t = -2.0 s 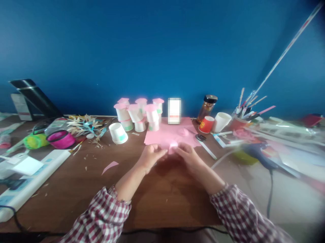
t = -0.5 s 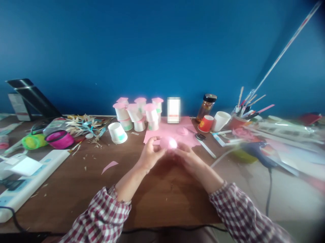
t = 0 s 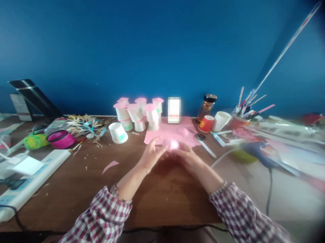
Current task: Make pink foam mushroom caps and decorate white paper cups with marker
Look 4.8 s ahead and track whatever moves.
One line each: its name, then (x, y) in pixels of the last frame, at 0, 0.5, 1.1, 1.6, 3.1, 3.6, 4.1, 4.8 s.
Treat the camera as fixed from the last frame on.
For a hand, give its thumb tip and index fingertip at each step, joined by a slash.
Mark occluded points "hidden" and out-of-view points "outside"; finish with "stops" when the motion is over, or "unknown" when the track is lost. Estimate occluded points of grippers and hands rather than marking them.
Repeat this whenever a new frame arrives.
pink foam circle (layered cap): (170, 144) (168, 143) (168, 144) (169, 146) (185, 124) (183, 130) stops
pink foam circle: hidden hidden hidden hidden (186, 142) (186, 142) (185, 142) (178, 138)
left hand: (168, 146)/(162, 137) (170, 151)/(161, 135) (169, 148)/(160, 135) (170, 149)/(161, 137) (162, 145)/(157, 132) (155, 141)/(155, 136) (157, 142)/(156, 138) (180, 143)/(174, 134)
right hand: (173, 148)/(172, 143) (172, 151)/(172, 143) (170, 151)/(171, 144) (171, 153)/(172, 143) (186, 127)/(189, 123) (190, 129)/(190, 126) (191, 143)/(188, 136) (186, 143)/(183, 134)

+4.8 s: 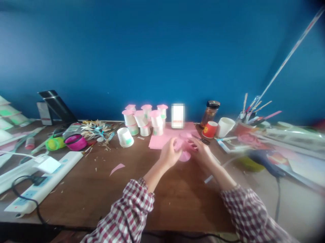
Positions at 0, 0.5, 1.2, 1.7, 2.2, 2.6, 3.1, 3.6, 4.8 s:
left hand: (183, 148)/(178, 139) (179, 145)/(178, 147) (181, 151)/(179, 149) (183, 149)/(180, 147) (179, 148)/(171, 142) stops
right hand: (189, 149)/(187, 139) (188, 144)/(187, 142) (184, 148)/(186, 152) (185, 147)/(187, 151) (187, 145)/(185, 151) (184, 148)/(186, 154) stops

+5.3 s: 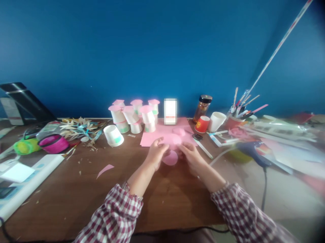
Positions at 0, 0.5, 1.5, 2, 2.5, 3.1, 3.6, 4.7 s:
pink foam circle: (173, 140) (171, 140) (162, 137) (173, 150) (175, 161) stops
pink foam circle: (170, 158) (170, 158) (179, 140) (183, 140) (179, 142) stops
left hand: (169, 144)/(164, 138) (167, 143)/(165, 138) (160, 142)/(155, 136) (169, 154)/(166, 143) (172, 164)/(172, 157) (162, 148)/(164, 145) (142, 138)/(141, 130) (153, 144)/(152, 136)
right hand: (177, 144)/(179, 150) (178, 144)/(179, 148) (188, 138)/(185, 140) (196, 139)/(194, 135) (202, 147)/(202, 146) (200, 146)/(201, 145) (152, 164)/(148, 160) (212, 140)/(212, 139)

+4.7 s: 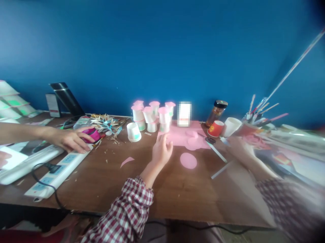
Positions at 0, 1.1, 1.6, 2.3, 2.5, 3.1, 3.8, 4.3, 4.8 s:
white and blue glue stick: (225, 142) (207, 145) (198, 149) (198, 150) (197, 152) stops
left hand: (171, 142)/(170, 135) (186, 170)/(188, 168) (186, 170)/(188, 167) (185, 171)/(185, 166) (185, 171)/(185, 164) (185, 169)/(184, 165) (185, 169)/(184, 165) (186, 169)/(184, 165) (185, 166)/(184, 165)
right hand: (227, 144)/(227, 143) (205, 146)/(205, 145) (199, 149)/(197, 149) (197, 151)/(196, 153) (194, 154)/(194, 157) (192, 154)/(194, 158) stops

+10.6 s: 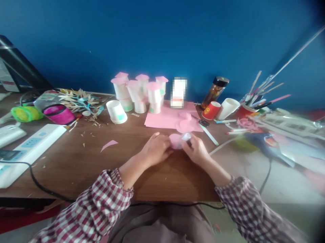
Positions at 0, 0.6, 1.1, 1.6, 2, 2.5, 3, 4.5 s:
white and blue glue stick: (185, 138) (186, 137) (187, 137) (192, 134) (204, 121) (211, 121) (210, 123) (218, 123)
left hand: (173, 151)/(173, 148) (173, 151)/(173, 148) (173, 151)/(173, 147) (172, 151)/(173, 147) (171, 145)/(172, 147) (168, 142)/(166, 138) (165, 142)/(167, 139) (173, 132)/(171, 135)
right hand: (182, 140)/(183, 142) (182, 140)/(183, 143) (183, 140)/(183, 141) (192, 132)/(190, 133) (203, 121)/(202, 120) (212, 123)/(212, 123) (209, 123)/(209, 119) (185, 129)/(186, 133)

